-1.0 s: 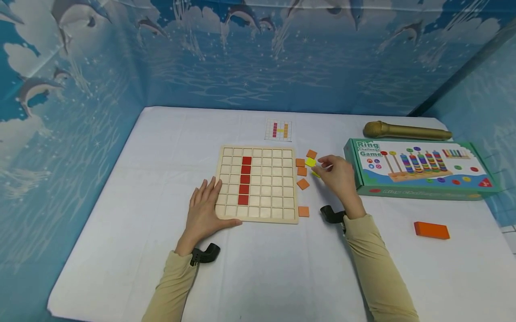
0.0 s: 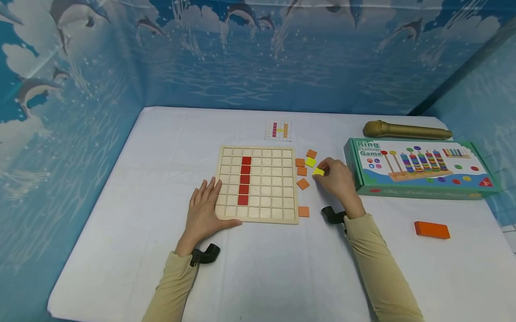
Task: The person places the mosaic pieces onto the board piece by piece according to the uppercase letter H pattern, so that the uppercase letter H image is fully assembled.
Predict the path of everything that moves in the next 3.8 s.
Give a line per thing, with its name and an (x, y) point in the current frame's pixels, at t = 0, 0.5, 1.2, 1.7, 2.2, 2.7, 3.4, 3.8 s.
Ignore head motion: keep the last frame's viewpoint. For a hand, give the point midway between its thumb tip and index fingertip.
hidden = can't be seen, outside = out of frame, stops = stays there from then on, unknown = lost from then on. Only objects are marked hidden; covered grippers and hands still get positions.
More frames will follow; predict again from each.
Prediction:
yellow square tile: (318, 172) (315, 171) (275, 172) (259, 177) (255, 180) stops
right hand: (325, 173) (321, 172) (286, 171) (270, 175) (266, 177) (266, 179) (267, 178) (271, 173)

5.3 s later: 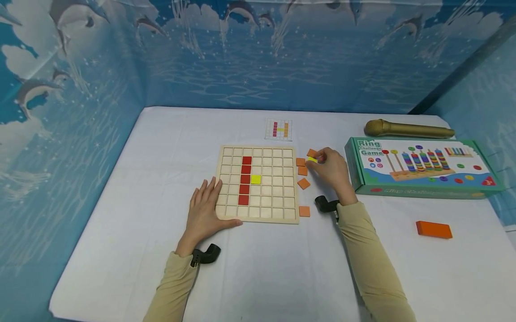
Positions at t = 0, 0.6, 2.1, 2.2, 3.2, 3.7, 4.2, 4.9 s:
yellow square tile: (312, 159) (312, 160) (284, 168) (280, 170) (267, 180) stops
right hand: (320, 160) (322, 162) (296, 168) (291, 169) (277, 178) stops

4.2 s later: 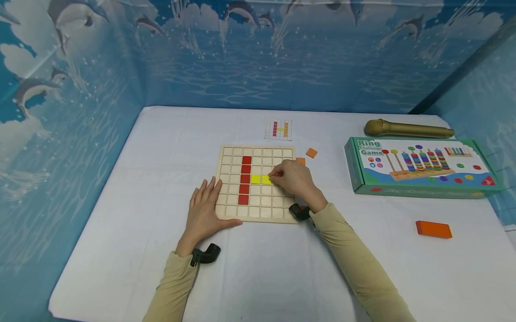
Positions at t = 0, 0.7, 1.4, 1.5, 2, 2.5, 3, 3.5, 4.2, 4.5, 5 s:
orange square tile: (311, 153) (311, 153) (311, 153) (311, 153) (311, 153) (311, 153) (312, 152) (311, 155) (298, 156) (285, 158) (277, 160)
right hand: (278, 178) (277, 179) (299, 151) (304, 148) (315, 145) (320, 148) (320, 152) (319, 154) (305, 155) (294, 157) (287, 158)

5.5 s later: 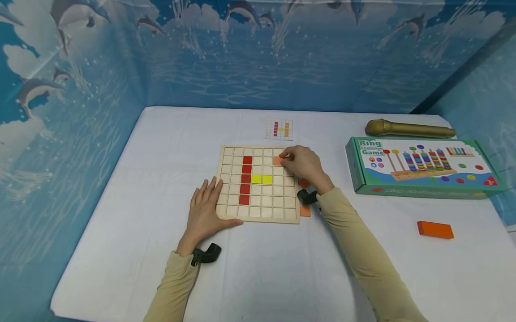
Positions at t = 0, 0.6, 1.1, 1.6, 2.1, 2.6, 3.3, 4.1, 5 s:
orange square tile: (301, 162) (301, 162) (301, 162) (301, 162) (302, 163) (303, 164) (294, 162) (279, 169) (278, 170)
right hand: (288, 160) (288, 160) (297, 152) (310, 155) (309, 161) (311, 163) (302, 163) (290, 167) (289, 168)

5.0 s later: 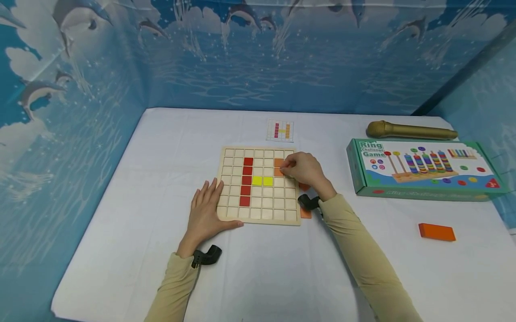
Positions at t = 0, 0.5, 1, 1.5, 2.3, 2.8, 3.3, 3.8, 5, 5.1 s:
orange square tile: (303, 174) (303, 174) (303, 174) (303, 174) (304, 174) (302, 174) (286, 174) (279, 181) stops
right hand: (289, 170) (290, 170) (299, 161) (311, 166) (312, 174) (311, 174) (296, 174) (290, 179) stops

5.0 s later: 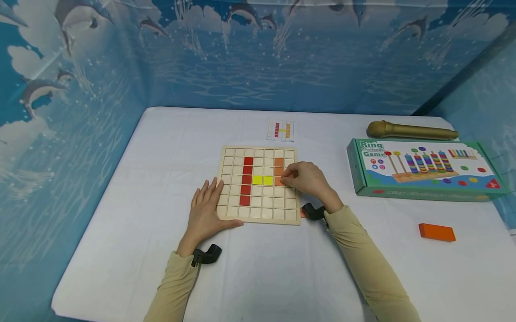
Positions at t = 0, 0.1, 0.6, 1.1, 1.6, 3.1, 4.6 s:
orange square tile: (304, 186) (304, 186) (304, 186) (304, 186) (305, 185) (287, 189) (278, 191)
right hand: (290, 180) (290, 180) (298, 171) (311, 173) (313, 185) (295, 190) (289, 192)

